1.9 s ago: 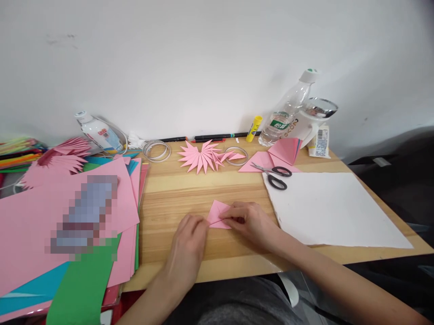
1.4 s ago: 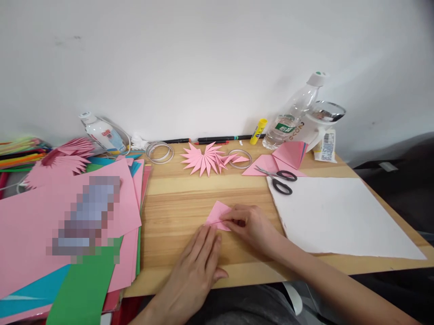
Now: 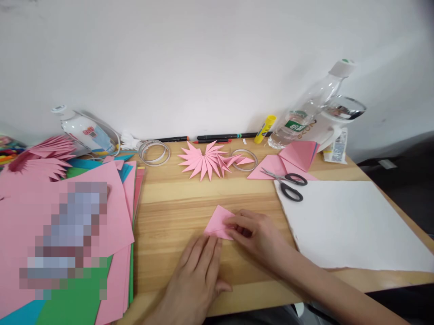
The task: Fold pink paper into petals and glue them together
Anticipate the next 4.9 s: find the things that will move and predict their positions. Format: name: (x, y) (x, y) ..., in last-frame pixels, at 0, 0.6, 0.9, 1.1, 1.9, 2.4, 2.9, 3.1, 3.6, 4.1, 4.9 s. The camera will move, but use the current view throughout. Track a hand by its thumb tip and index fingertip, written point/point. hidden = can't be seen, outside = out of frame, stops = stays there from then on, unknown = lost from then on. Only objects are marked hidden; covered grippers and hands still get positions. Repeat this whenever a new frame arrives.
small folded pink paper: (220, 223) (221, 222) (220, 222) (220, 223) (218, 221) (223, 222) (231, 224) (231, 227) (233, 232) (232, 234) (231, 236)
left hand: (230, 286)/(224, 244) (231, 271)/(224, 239) (233, 268)/(223, 239) (233, 268)/(221, 238) (237, 287)/(226, 238) (234, 283)/(225, 239) (228, 271)/(227, 236) (226, 278)/(226, 239) (222, 271)/(229, 242) (222, 271)/(226, 240) (220, 268)/(225, 243)
right hand: (229, 229)/(223, 227) (235, 228)/(231, 232) (235, 227)/(231, 231) (235, 227)/(231, 230) (232, 234)/(234, 237) (254, 240)/(253, 244) (237, 214)/(232, 207) (234, 212)/(229, 207) (236, 218)/(222, 216) (234, 231)/(218, 222) (238, 234)/(222, 227)

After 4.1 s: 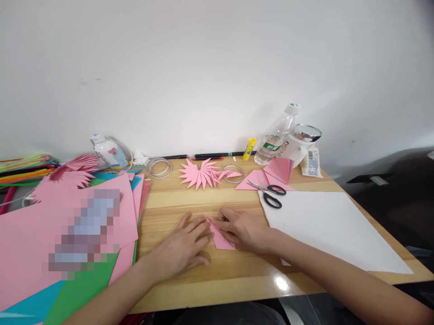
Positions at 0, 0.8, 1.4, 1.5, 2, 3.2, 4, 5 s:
left hand: (210, 265)/(215, 240) (209, 262)/(214, 242) (210, 265)/(213, 243) (210, 264)/(214, 242) (210, 263)/(214, 241) (209, 262)/(215, 240) (213, 265)/(217, 237) (218, 279)/(220, 239)
right hand: (222, 232)/(209, 225) (225, 235)/(213, 229) (227, 238)/(214, 230) (227, 239)/(213, 229) (232, 239)/(221, 242) (231, 239)/(214, 234) (230, 240)/(215, 229) (222, 225)/(220, 229)

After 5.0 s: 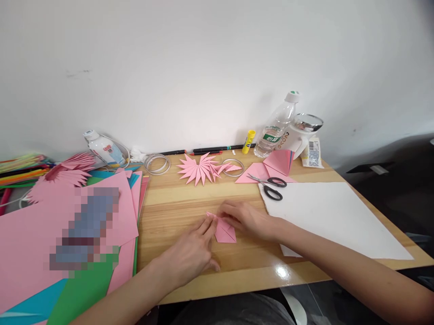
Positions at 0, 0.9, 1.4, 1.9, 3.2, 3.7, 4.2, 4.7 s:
left hand: (220, 272)/(220, 233) (220, 270)/(220, 235) (220, 271)/(218, 236) (219, 271)/(221, 236) (219, 270)/(218, 231) (219, 269)/(216, 233) (220, 270)/(217, 235) (214, 217)/(218, 205)
right hand: (222, 219)/(220, 223) (211, 211)/(211, 215) (207, 208)/(211, 213) (208, 209)/(210, 213) (217, 214)/(216, 220) (227, 218)/(228, 225) (239, 222)/(238, 225) (226, 224)/(226, 225)

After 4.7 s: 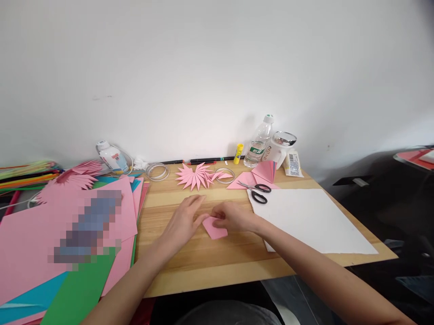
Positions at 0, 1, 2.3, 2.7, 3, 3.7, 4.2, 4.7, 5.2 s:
small folded pink paper: (215, 227) (219, 186) (217, 184) (217, 184) (216, 185) (210, 199) (210, 204) stops
left hand: (206, 216)/(210, 206) (217, 201)/(212, 213) (217, 201)/(215, 210) (217, 201)/(214, 211) (218, 202)/(213, 211) (207, 195)/(206, 201) (211, 199)/(208, 206) (211, 198)/(206, 198) (209, 198)/(208, 197)
right hand: (218, 224)/(217, 225) (217, 191)/(219, 180) (216, 196)/(217, 184) (215, 196)/(218, 180) (215, 197)/(220, 175) (213, 199)/(212, 190) (212, 199)/(213, 195) stops

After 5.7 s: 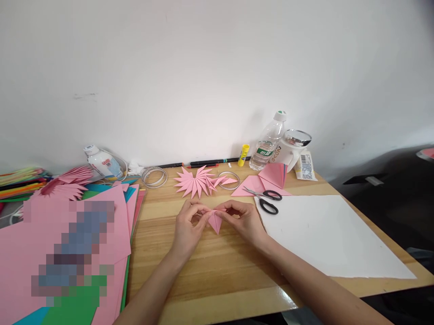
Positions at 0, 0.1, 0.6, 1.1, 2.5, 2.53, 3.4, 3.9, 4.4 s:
small folded pink paper: (215, 220) (217, 221) (217, 221) (217, 222) (213, 225) (213, 225) (215, 215) (215, 212) (215, 209)
left hand: (214, 212)/(213, 214) (214, 213)/(213, 214) (214, 213)/(212, 209) (214, 214)/(213, 214) (215, 215)/(214, 219) (216, 215)/(214, 220) (212, 212)/(209, 205) (210, 210)/(206, 203) (211, 209)/(207, 202)

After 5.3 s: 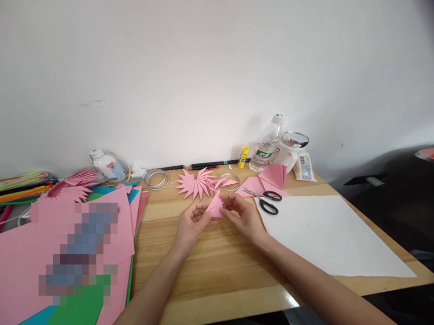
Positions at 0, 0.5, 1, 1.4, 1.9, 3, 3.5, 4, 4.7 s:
small folded pink paper: (216, 207) (215, 210) (216, 208) (217, 211) (217, 211) (210, 214) (208, 214) (205, 215) (204, 216)
left hand: (216, 213)/(211, 211) (218, 214)/(215, 217) (218, 215)/(214, 220) (217, 215)/(214, 221) (222, 221)/(213, 223) (217, 216)/(217, 214) (215, 215)/(214, 212) (211, 214)/(209, 209) (206, 217)/(204, 211)
right hand: (221, 210)/(219, 198) (217, 214)/(213, 207) (216, 217)/(211, 209) (217, 220)/(213, 216) (218, 221)/(217, 214) (218, 214)/(218, 215) (217, 215)/(218, 213) (219, 215)/(216, 216) (219, 218)/(221, 210)

